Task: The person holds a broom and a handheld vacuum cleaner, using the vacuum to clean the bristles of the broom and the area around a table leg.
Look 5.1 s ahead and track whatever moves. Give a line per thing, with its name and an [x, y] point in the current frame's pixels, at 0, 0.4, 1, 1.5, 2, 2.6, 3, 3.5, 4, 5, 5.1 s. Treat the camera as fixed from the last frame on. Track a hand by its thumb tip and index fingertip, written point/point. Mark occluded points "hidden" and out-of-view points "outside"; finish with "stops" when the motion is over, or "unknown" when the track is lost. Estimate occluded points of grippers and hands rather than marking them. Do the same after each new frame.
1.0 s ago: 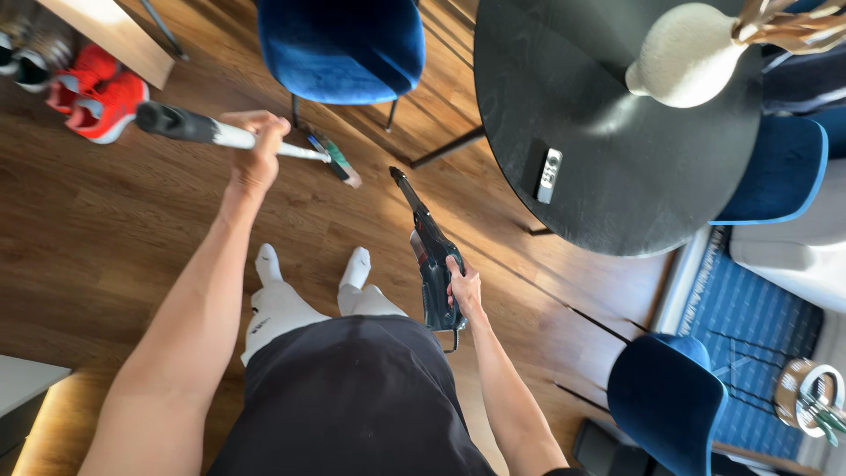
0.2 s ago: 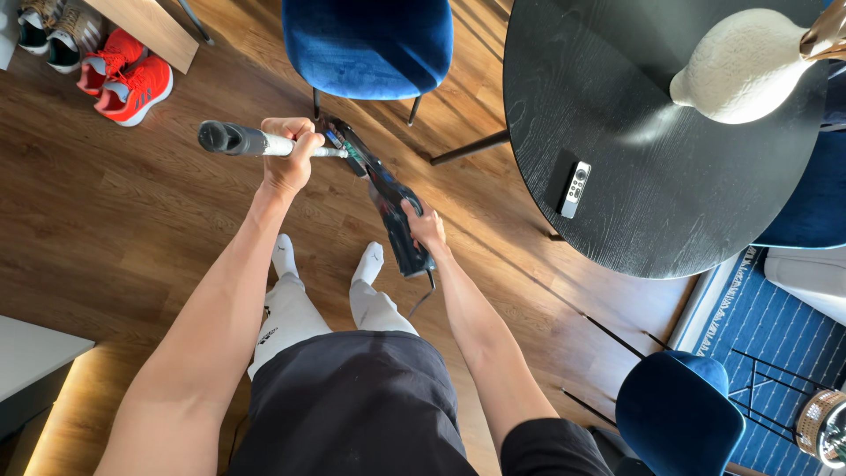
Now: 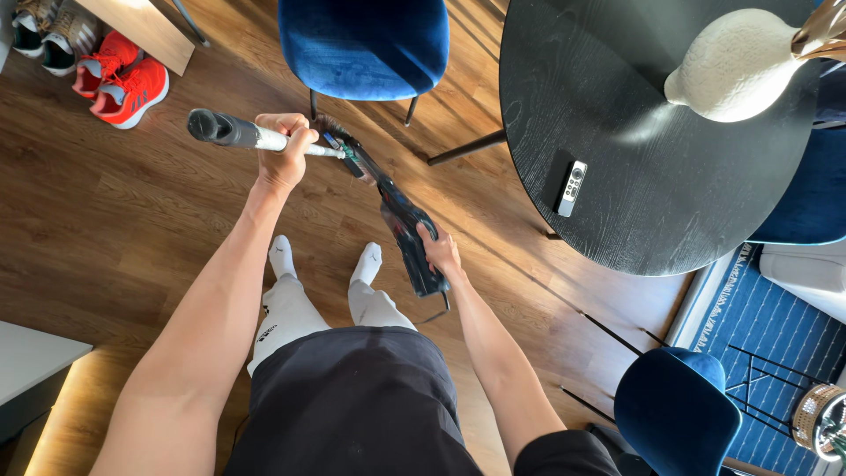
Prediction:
broom with white and gray handle: [271, 140] [270, 109] [350, 36] outside outside outside outside outside outside stops
dark handheld vacuum cleaner: [403, 222] [423, 263] [442, 140] [457, 92] [469, 68] [474, 33] [476, 31] [481, 63] [476, 61] [479, 54] [483, 49]
left hand: [312, 128]/[292, 143] [303, 98]/[289, 120] [394, 42]/[375, 53] outside outside outside outside outside outside outside outside
right hand: [418, 226]/[422, 223] [433, 266]/[435, 263] [453, 139]/[449, 147] [465, 96]/[463, 103] [472, 75]/[479, 83] [481, 35]/[486, 43] [481, 36]/[482, 49] [487, 68]/[492, 80] [485, 62]/[488, 73] [493, 56]/[495, 73] [495, 50]/[496, 65]

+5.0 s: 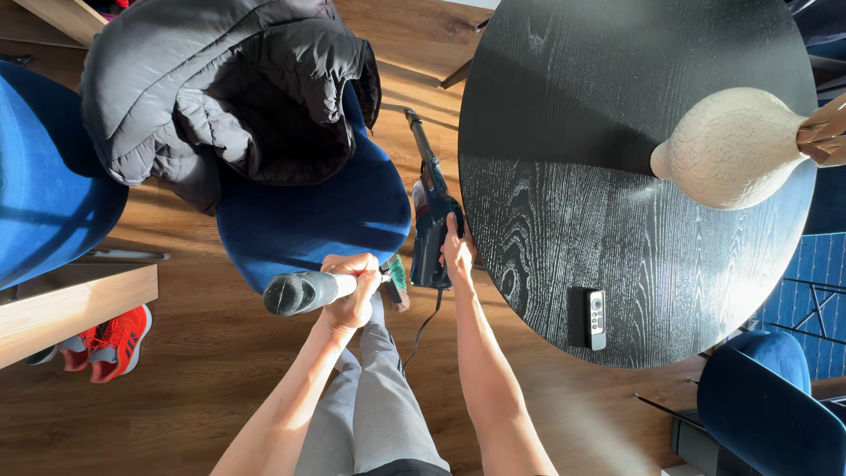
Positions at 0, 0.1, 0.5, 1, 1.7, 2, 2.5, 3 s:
broom with white and gray handle: [338, 286] [337, 284] [331, 296] [332, 297] [328, 307] [327, 312] [333, 327] [348, 326]
dark handheld vacuum cleaner: [432, 209] [435, 204] [427, 155] [406, 138] [445, 190] [430, 233] [430, 253] [434, 261]
left hand: [375, 270]/[360, 287] [375, 269]/[358, 286] [370, 274]/[351, 289] [369, 276]/[360, 289] [372, 282]/[358, 299] [369, 289]/[356, 305] [371, 305]/[361, 320] [381, 304]/[370, 321]
right hand: [450, 214]/[456, 215] [449, 208]/[455, 209] [435, 158]/[435, 159] [416, 135]/[419, 132] [451, 205]/[458, 209] [445, 243]/[445, 240] [447, 258]/[456, 260] [446, 267]/[451, 269]

